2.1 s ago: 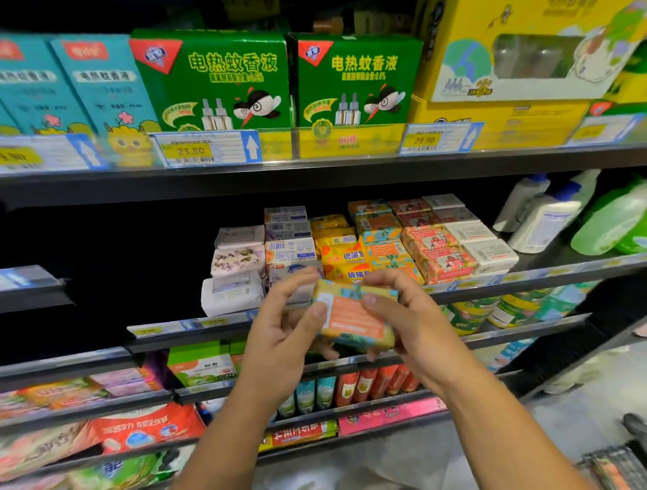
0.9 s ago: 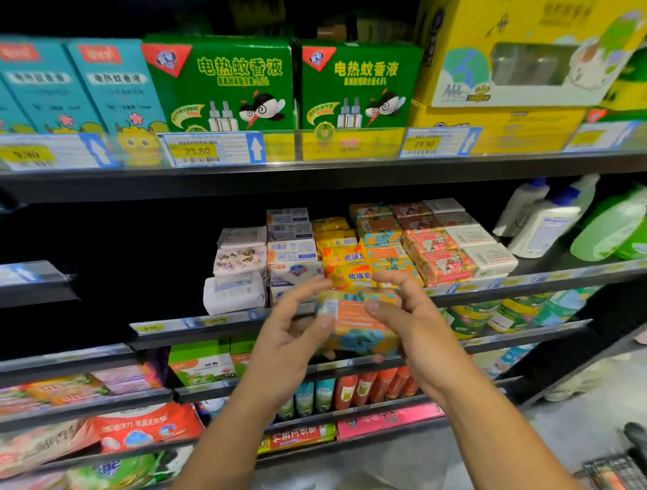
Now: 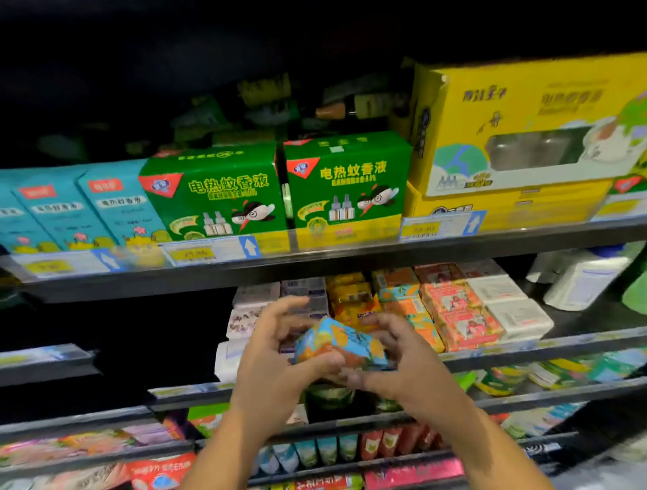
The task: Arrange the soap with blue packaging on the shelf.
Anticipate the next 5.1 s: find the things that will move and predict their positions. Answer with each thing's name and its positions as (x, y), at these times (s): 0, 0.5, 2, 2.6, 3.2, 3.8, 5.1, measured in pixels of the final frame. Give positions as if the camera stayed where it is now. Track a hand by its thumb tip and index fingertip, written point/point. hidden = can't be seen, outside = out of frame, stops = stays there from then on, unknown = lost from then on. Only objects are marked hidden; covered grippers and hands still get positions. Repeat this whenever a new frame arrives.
blue and orange soap box: (340, 346) (338, 338) (184, 352) (198, 368) (189, 371) stops
blue and orange soap box: (396, 285) (396, 285) (396, 285) (396, 285) (396, 285) (396, 285) (419, 310)
left hand: (360, 365)/(314, 302) (343, 386)/(299, 337) (185, 366)/(175, 331) (191, 358)/(202, 344) (311, 337)/(303, 303) (321, 343)/(309, 299) (315, 327)/(310, 304)
right hand: (342, 383)/(356, 328) (356, 357)/(367, 312) (197, 359)/(217, 332) (214, 354)/(228, 321) (367, 333)/(395, 306) (385, 325)/(399, 274) (415, 327)/(433, 284)

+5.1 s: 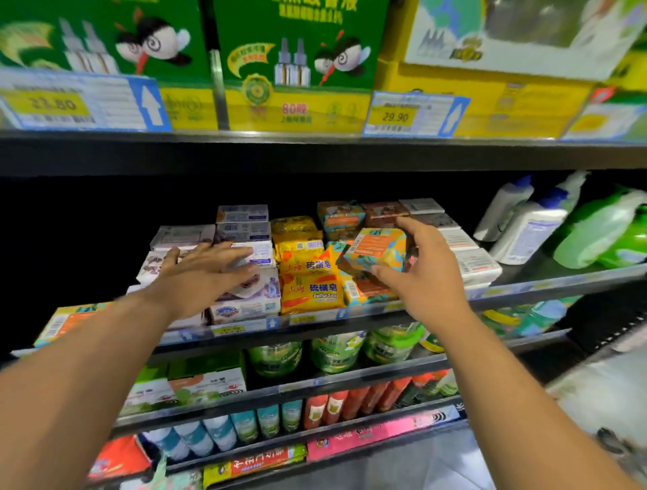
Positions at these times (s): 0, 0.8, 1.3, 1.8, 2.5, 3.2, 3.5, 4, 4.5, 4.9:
blue and orange soap box: (376, 251) (340, 435) (331, 421) (347, 488) outside (341, 485) (317, 459) (347, 457) (281, 418) (224, 412)
left hand: (255, 266)/(251, 246) (322, 399)/(308, 342) (316, 455)/(298, 378) outside/(287, 379) outside/(391, 488) outside/(338, 459) outside/(289, 410) outside/(291, 388) (257, 421)/(236, 363) (195, 389)/(203, 386)
right hand: (372, 266)/(394, 218) (361, 399)/(362, 353) (336, 454)/(332, 392) outside/(344, 403) (386, 406)/(385, 429) (369, 427)/(353, 403) outside/(334, 419) outside/(403, 349) (324, 430)/(322, 358) (254, 385)/(255, 386)

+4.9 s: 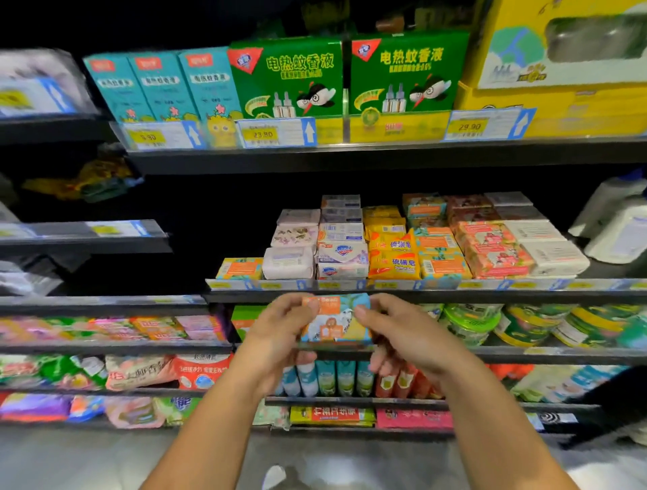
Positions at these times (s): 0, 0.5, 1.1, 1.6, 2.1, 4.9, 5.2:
blue and orange soap box: (335, 320) (282, 265) (242, 243) (257, 252) (261, 248) hidden (250, 250)
blue and orange soap box: (425, 207) (425, 207) (425, 207) (425, 207) (425, 207) (425, 208) (433, 218)
left hand: (319, 304)/(321, 306) (277, 272)/(264, 253) (239, 259)/(229, 228) (252, 252)/(254, 236) (259, 240)/(255, 251) unknown
right hand: (355, 305)/(354, 310) (291, 245)/(294, 254) (266, 249)/(272, 219) (273, 250)/(281, 226) (286, 246)/(295, 228) (428, 226)/(439, 195) (430, 241)/(449, 208)

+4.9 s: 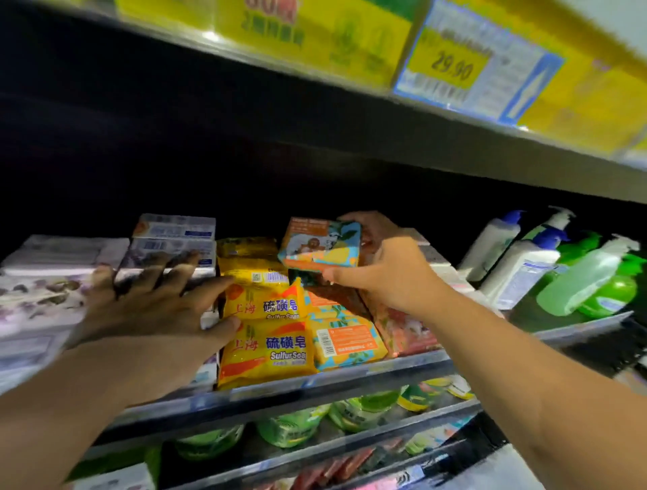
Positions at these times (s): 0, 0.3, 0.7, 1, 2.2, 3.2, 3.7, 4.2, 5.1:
blue and orange soap box: (320, 245) (341, 267) (366, 363) outside hidden hidden hidden hidden outside
right hand: (326, 275)/(340, 225) (338, 312)/(370, 249) (393, 450)/(393, 320) unknown

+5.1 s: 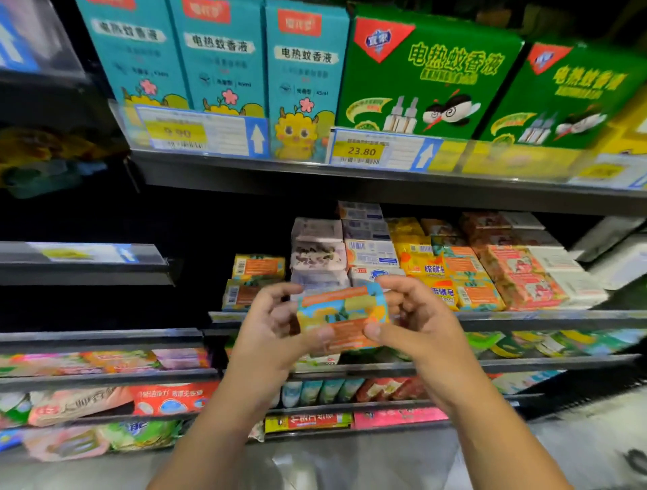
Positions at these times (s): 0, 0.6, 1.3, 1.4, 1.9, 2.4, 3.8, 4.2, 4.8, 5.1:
blue and orange soap box: (343, 318) (309, 298) (283, 283) (291, 257) (263, 229) (265, 245) stops
left hand: (346, 342)/(307, 292) (280, 281)/(281, 272) (236, 266)/(245, 254) (231, 258)/(232, 248) (264, 271)/(227, 250) (263, 274)/(227, 249) unknown
right hand: (365, 333)/(370, 286) (324, 285)/(318, 279) (287, 313)/(272, 261) (293, 286)/(283, 236) (264, 252)/(253, 210) (266, 256)/(257, 229) (445, 251)/(445, 207) (450, 248)/(437, 206) (447, 247)/(436, 215) (445, 246)/(436, 222)

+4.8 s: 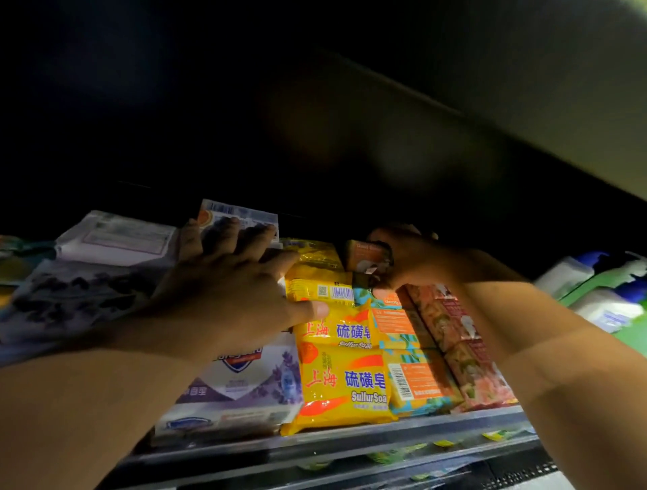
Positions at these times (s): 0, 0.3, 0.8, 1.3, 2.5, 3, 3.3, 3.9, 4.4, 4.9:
blue and orange soap box: (368, 259) (369, 261) (372, 252) (422, 318) hidden hidden hidden hidden hidden hidden
left hand: (329, 298)/(304, 235) (331, 302)/(299, 230) (325, 306)/(300, 231) (317, 286)/(298, 229) unknown
right hand: (375, 291)/(363, 243) (373, 290)/(361, 252) (368, 271)/(371, 233) (397, 293)/(410, 297) unknown

